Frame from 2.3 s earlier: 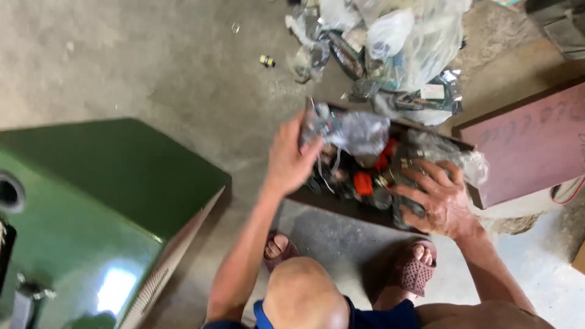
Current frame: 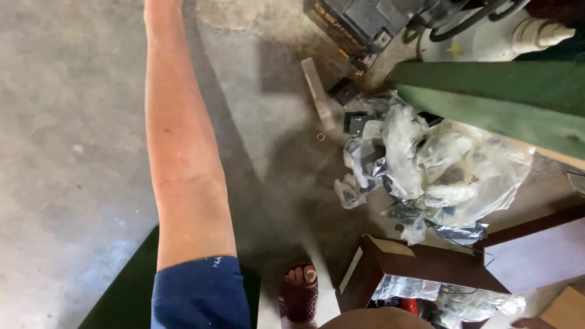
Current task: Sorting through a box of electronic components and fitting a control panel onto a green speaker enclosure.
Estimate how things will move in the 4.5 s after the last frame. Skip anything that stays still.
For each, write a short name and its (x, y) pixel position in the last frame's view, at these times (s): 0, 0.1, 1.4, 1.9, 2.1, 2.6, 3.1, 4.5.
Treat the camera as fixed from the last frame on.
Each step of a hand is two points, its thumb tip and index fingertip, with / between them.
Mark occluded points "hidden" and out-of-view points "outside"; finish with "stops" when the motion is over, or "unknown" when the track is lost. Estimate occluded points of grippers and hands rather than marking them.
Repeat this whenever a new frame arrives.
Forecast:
brown cardboard parts box: (420, 285) (420, 285) (420, 285) (415, 301) (424, 311) (429, 315) stops
large clear bag of components: (462, 174) (462, 174) (510, 206) (490, 248) (490, 248) (490, 248) (490, 248) (485, 218)
small parts bag with white stripe: hidden hidden hidden (391, 245) (391, 245) (368, 253) (358, 262) hidden
black rocker switch: hidden (519, 321) hidden hidden hidden hidden outside (553, 243)
left hand: (270, 4)/outside (287, 14)/outside (412, 266)/(412, 243) outside/(409, 306) outside/(401, 321) (363, 253)/(361, 245) (353, 270)/(350, 249) (425, 262)/(449, 263)
right hand: (525, 308)/(528, 313) (487, 313)/(491, 313) (507, 225)/(530, 214) unknown

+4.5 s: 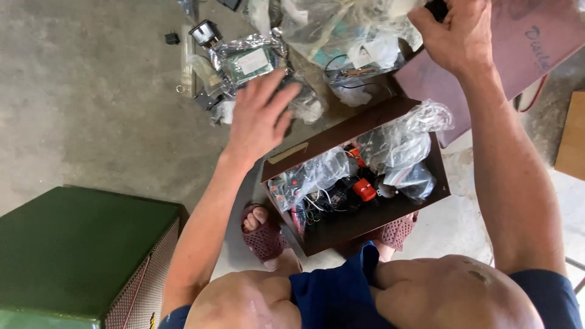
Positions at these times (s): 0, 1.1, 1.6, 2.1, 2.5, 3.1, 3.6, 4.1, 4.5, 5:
large clear bag of components: (343, 26) (323, 13) (322, 33) (322, 33) (322, 33) (325, 27) (326, 41) stops
small clear bag of dark and red parts: (289, 83) (289, 83) (293, 99) (290, 116) (287, 109) (299, 92) (302, 95) (311, 114) (302, 105) (300, 86)
black rocker switch: (437, 9) hidden hidden (332, 109) (331, 105) (379, 33) (347, 84) (345, 112) (342, 107) hidden
left hand: (292, 108)/(298, 88) (281, 17)/(281, 6) (291, 106)/(298, 94) (282, 126)/(291, 112) (275, 116)/(281, 102) (283, 75)/(286, 43) (299, 105)/(300, 92) (307, 120)/(303, 106) (298, 112)/(289, 95) (239, 145)/(234, 133)

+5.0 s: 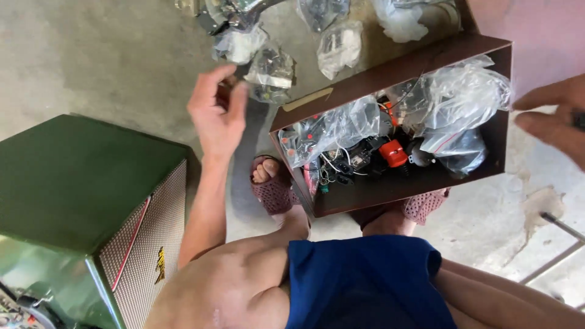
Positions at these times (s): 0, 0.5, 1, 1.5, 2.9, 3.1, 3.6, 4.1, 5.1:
large clear bag of components: outside outside outside outside outside (351, 2) (330, 13) (358, 2) outside
small bag of white parts: (339, 49) (339, 49) (305, 31) (339, 48) hidden hidden hidden hidden hidden
left hand: (246, 84)/(240, 67) (259, 76)/(270, 47) (292, 37)/(303, 27) (316, 17)/outside (347, 73)/(364, 56) (281, 39)/(299, 39) (268, 97)/(277, 89) (360, 22)/outside (338, 28)/outside

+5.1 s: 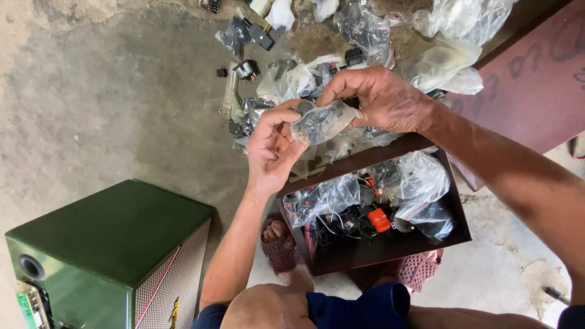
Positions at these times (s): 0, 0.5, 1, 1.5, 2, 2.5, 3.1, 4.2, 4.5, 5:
large clear bag of components: (306, 91) (306, 91) (326, 112) (322, 111) (324, 107) (327, 105) (316, 104) (316, 104) (314, 120) (313, 120)
small zip bag of dark parts: (322, 122) (321, 105) hidden hidden hidden hidden hidden hidden hidden hidden
black rocker switch: (351, 102) hidden hidden hidden hidden hidden (342, 142) (336, 143) stops
small black jack socket: hidden hidden hidden hidden hidden hidden (303, 153) (286, 193) (266, 202) (251, 197)
left hand: (303, 139)/(296, 118) (304, 126)/(304, 100) (300, 129)/(302, 116) (316, 171)/(312, 176) (331, 143)/(328, 138) (337, 141)/(334, 139) (300, 157)/(302, 143) (284, 209)/(278, 206) (268, 210)/(259, 202) (253, 209)/(240, 197)
right hand: (331, 125)/(319, 100) (360, 128)/(345, 112) (386, 141)/(389, 140) (355, 140)/(345, 113) (352, 135)/(356, 116) (355, 139)/(353, 109) (314, 154)/(301, 148) (302, 178)/(293, 175) (328, 157)/(316, 133) (332, 151)/(319, 125)

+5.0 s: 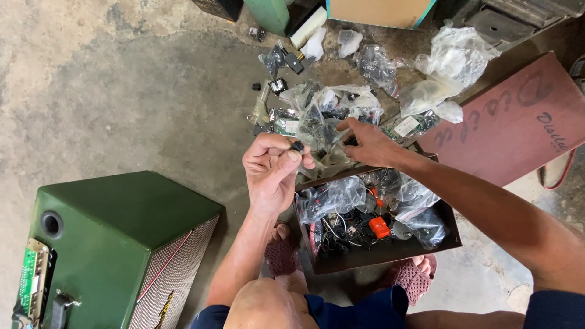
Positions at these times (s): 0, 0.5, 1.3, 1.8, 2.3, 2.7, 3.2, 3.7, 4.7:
small black jack socket: (297, 146) (290, 145) (409, 74) hidden hidden hidden hidden hidden hidden
right hand: (347, 149)/(338, 128) (343, 148)/(341, 115) (380, 146)/(376, 153) unknown

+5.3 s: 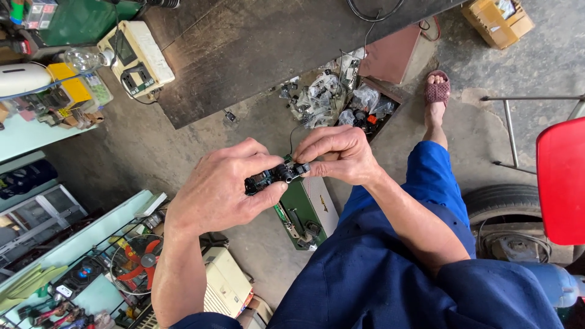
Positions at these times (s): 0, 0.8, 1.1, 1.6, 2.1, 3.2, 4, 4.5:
small black jack socket: (303, 169) (307, 174) (306, 173) (305, 170) (306, 167) (338, 122) (353, 112) (336, 114)
green amplifier circuit board: (271, 176) (274, 179) (274, 178) (274, 177) (277, 173) (274, 123) (296, 43) (307, 133)
left hand: (288, 187)/(285, 167) (291, 188)/(295, 165) (290, 186)/(294, 164) (289, 183)/(294, 163) (289, 180)/(292, 158) (284, 129)/(286, 112) (297, 52)/(281, 29) (319, 142)/(290, 101)
right hand: (297, 176)/(300, 163) (304, 180)/(306, 167) (304, 179)/(305, 167) (302, 177)/(304, 164) (305, 172)/(307, 162) (329, 134)/(333, 117) (348, 119)/(350, 106) (329, 121)/(335, 106)

